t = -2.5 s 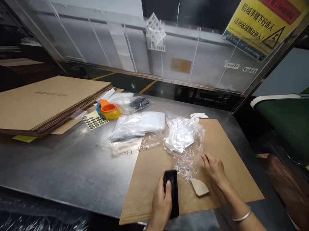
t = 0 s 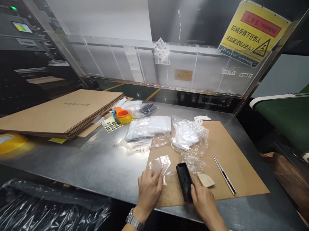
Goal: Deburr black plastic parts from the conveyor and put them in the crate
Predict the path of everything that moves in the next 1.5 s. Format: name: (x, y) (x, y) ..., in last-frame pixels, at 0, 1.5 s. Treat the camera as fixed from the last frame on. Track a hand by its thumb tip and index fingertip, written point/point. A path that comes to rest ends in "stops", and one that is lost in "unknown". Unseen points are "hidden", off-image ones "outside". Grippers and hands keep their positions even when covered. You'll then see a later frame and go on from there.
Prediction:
black plastic part: (185, 182) (178, 191)
small clear plastic film: (161, 166) (174, 177)
left hand: (159, 176)/(164, 169) (175, 190)/(180, 192)
right hand: (192, 187)/(190, 193) (186, 185)/(182, 187)

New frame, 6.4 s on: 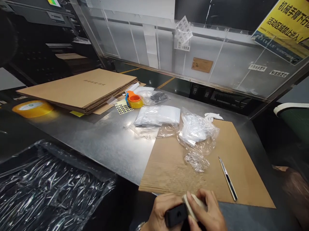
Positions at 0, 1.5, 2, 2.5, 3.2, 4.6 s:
black plastic part: (176, 216) (177, 217) (174, 204) (168, 201) (185, 212) (185, 215)
beige wedge-shaped pad: hidden (192, 196) hidden hidden (216, 174) (216, 174)
left hand: (187, 215)/(193, 213) (175, 185)/(197, 200) (172, 175)/(182, 175) (169, 177)/(176, 169) (192, 229)/(189, 193) (185, 226)/(190, 193)

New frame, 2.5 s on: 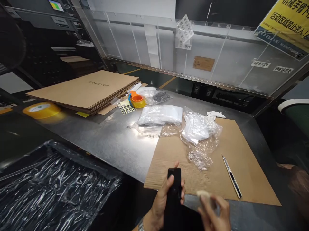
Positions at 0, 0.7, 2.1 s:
black plastic part: (173, 198) (190, 208) (190, 211)
left hand: (173, 174)/(179, 166) (197, 224)/(193, 190) (190, 222)/(194, 190)

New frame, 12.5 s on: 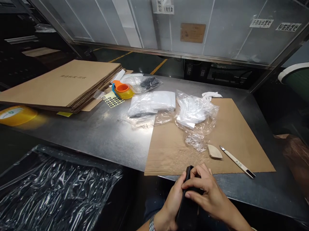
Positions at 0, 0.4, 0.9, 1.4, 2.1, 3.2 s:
left hand: (187, 172)/(198, 176) (186, 177)/(201, 206) (185, 176)/(200, 206) (183, 177)/(192, 187) (178, 170)/(192, 191) (178, 171)/(195, 190)
right hand: (186, 192)/(181, 189) (192, 182)/(187, 174) (201, 164)/(198, 170) (196, 175)/(200, 189) (195, 193)/(193, 188) (190, 170)/(188, 168)

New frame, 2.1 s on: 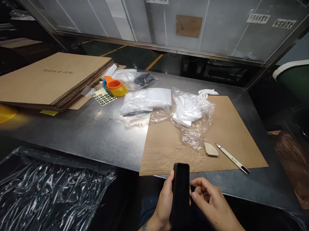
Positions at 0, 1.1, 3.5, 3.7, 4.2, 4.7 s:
black plastic part: (181, 195) (182, 195) (179, 185) (179, 186) stops
utility knife: (233, 159) (233, 159) hidden (193, 180) (192, 184) (191, 184)
left hand: (173, 170)/(188, 191) (174, 171)/(191, 189) (179, 178)/(174, 173) (178, 179)/(175, 174) (177, 181)/(174, 176) (177, 184)/(175, 177)
right hand: (191, 193)/(189, 187) (186, 169)/(184, 167) unknown

